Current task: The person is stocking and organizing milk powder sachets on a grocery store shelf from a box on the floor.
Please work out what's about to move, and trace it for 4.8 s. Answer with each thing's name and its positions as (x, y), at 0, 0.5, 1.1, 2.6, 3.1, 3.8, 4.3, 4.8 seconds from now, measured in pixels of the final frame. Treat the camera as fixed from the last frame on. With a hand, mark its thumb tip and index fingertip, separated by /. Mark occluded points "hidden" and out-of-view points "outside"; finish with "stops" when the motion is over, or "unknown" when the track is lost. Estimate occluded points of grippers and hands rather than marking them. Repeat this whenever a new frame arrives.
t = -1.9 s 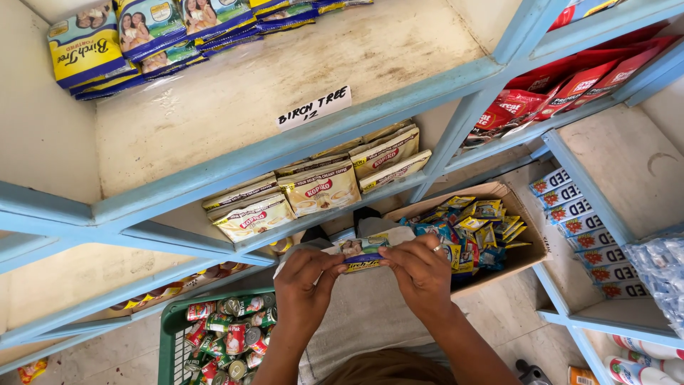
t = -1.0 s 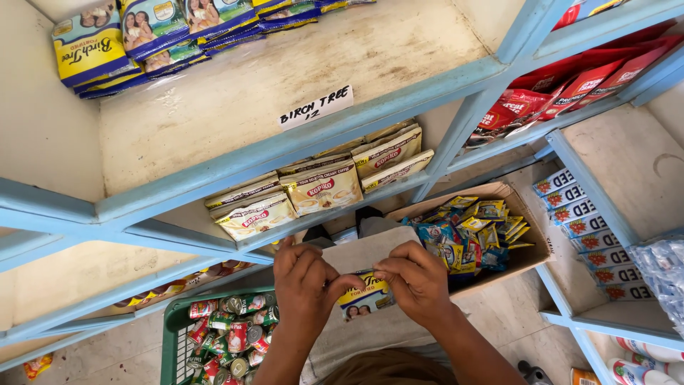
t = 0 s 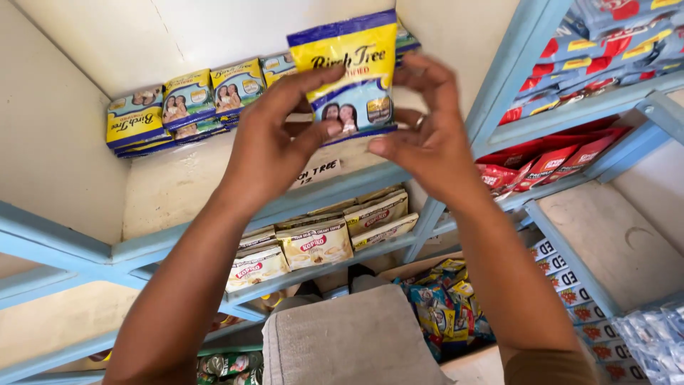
yellow and blue Birch Tree twin sachet: (347, 79) (344, 40) (337, 40) (325, 48) (347, 59) hidden hidden hidden
left hand: (338, 128)/(339, 69) (341, 59)/(332, 20) (339, 76)/(334, 40) (326, 82)/(320, 52) (265, 25)/(256, 34) (403, 291)/(404, 288) (405, 290)/(406, 286) (402, 313)/(407, 278)
right hand: (373, 147)/(411, 62) (372, 64)/(382, 49) (366, 63)/(369, 46) (344, 111)/(334, 44) (447, 329)/(446, 310) (429, 330)/(430, 322) (434, 304)/(433, 299) (380, 382)/(384, 379)

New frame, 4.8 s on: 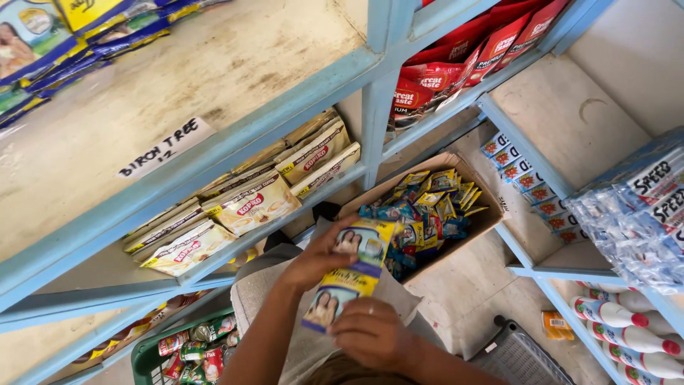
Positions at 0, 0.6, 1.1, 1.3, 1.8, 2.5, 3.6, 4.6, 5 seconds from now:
yellow and blue Birch Tree twin sachet: (349, 273) (330, 312) (335, 280) (314, 285) (292, 300) (309, 251) (293, 288) (340, 249) (344, 266)
left hand: (357, 260)/(360, 219) (307, 356)/(333, 334) (302, 347)/(307, 310) (308, 319)/(296, 284) (288, 302)/(281, 290) (304, 297)/(303, 283) (286, 297)/(276, 294) (280, 287)/(271, 259) (316, 308)/(315, 273)
right hand: (339, 341)/(341, 340) (363, 265)/(335, 288) (381, 202)/(376, 196) (334, 259)/(332, 251) (294, 310)/(296, 283) (339, 241)/(330, 227) (313, 293)/(312, 280) (343, 246)/(339, 237) (357, 222)/(358, 210)

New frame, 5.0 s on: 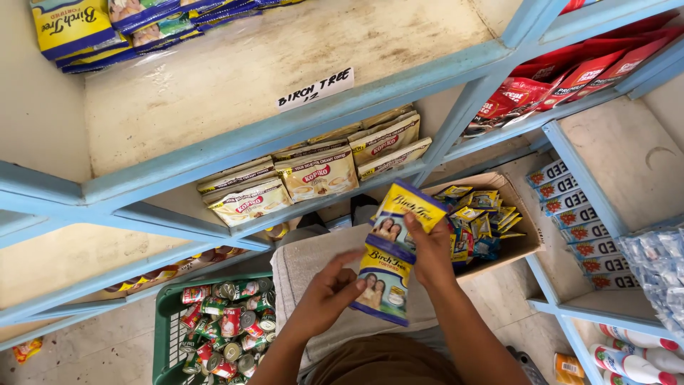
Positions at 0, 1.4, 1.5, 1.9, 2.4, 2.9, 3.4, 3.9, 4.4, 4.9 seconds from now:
yellow and blue Birch Tree twin sachet: (393, 252) (364, 238) (349, 212) outside outside outside outside outside outside outside
left hand: (364, 285)/(364, 254) (361, 275)/(359, 234) (345, 252)/(342, 202) outside outside outside outside outside outside outside
right hand: (411, 215)/(412, 205) (395, 227)/(402, 194) (376, 239)/(411, 179) outside outside outside outside outside outside outside

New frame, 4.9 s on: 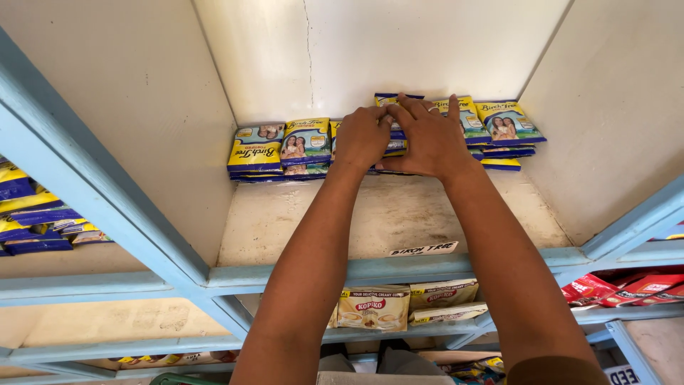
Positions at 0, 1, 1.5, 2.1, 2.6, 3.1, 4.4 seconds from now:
left hand: (391, 117)/(389, 112) (386, 100)/(372, 64) (343, 72)/(334, 52) outside outside outside outside
right hand: (381, 170)/(392, 107) (390, 173)/(403, 87) outside/(506, 370) outside outside outside outside

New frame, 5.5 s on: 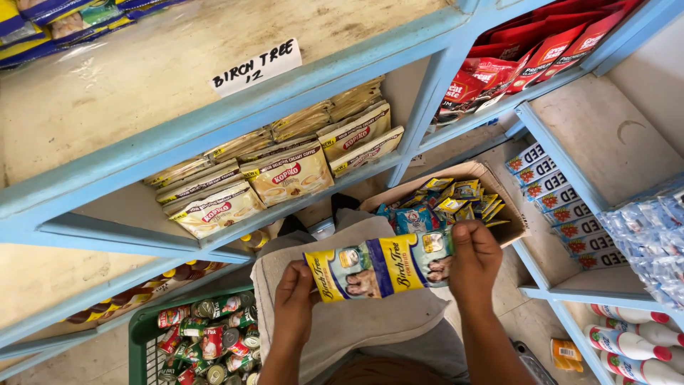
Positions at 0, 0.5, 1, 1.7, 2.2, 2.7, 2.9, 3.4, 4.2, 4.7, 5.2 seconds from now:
yellow and blue Birch Tree twin sachet: (379, 266) (364, 269) (332, 285) (340, 263) (344, 267) (347, 282) (348, 289) (363, 288) (315, 209) outside outside
left hand: (306, 270)/(313, 271) (316, 282)/(320, 278) (274, 252)/(260, 229) (325, 278)/(323, 265) (327, 279)/(326, 270) (345, 288)/(341, 278) (347, 288)/(342, 281) (364, 310)/(348, 262) (299, 248)/(296, 227) outside outside
right hand: (459, 227)/(452, 231) (424, 234)/(421, 240) (361, 303)/(365, 297) (366, 277)/(366, 254) (366, 273)/(364, 265) (351, 286)/(353, 280) (351, 286)/(353, 281) (382, 264)/(386, 259) (357, 232)/(369, 225) outside outside

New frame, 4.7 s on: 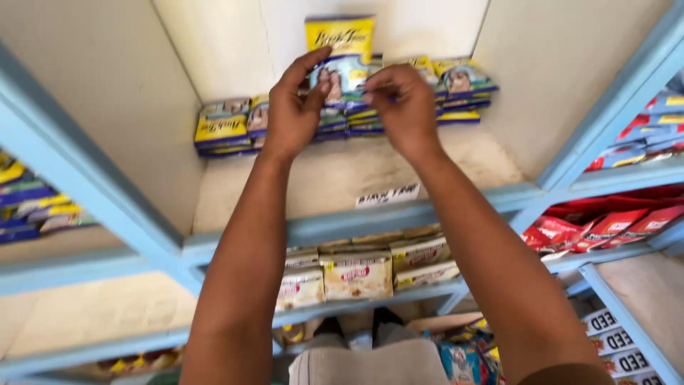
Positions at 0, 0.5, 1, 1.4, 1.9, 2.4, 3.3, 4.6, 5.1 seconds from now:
yellow and blue Birch Tree twin sachet: (340, 60) (308, 73) (318, 80) (322, 85) (322, 85) (322, 85) hidden hidden hidden
yellow and blue Birch Tree twin sachet: hidden hidden hidden hidden hidden hidden hidden (450, 354) (450, 372)
left hand: (333, 83)/(335, 52) (307, 81)/(293, 66) (309, 80)/(304, 73) (329, 89)/(321, 71) (331, 81)/(322, 59) (274, 34)/(278, 27) (449, 343)/(450, 338) (446, 341)/(447, 332) (442, 367)/(443, 359)
right hand: (366, 93)/(373, 82) (344, 101)/(335, 76) (353, 127)/(354, 69) (353, 126)/(349, 75) (352, 130)/(353, 63) (502, 229)/(519, 212) outside (471, 381)/(489, 373) (471, 363)/(470, 370)

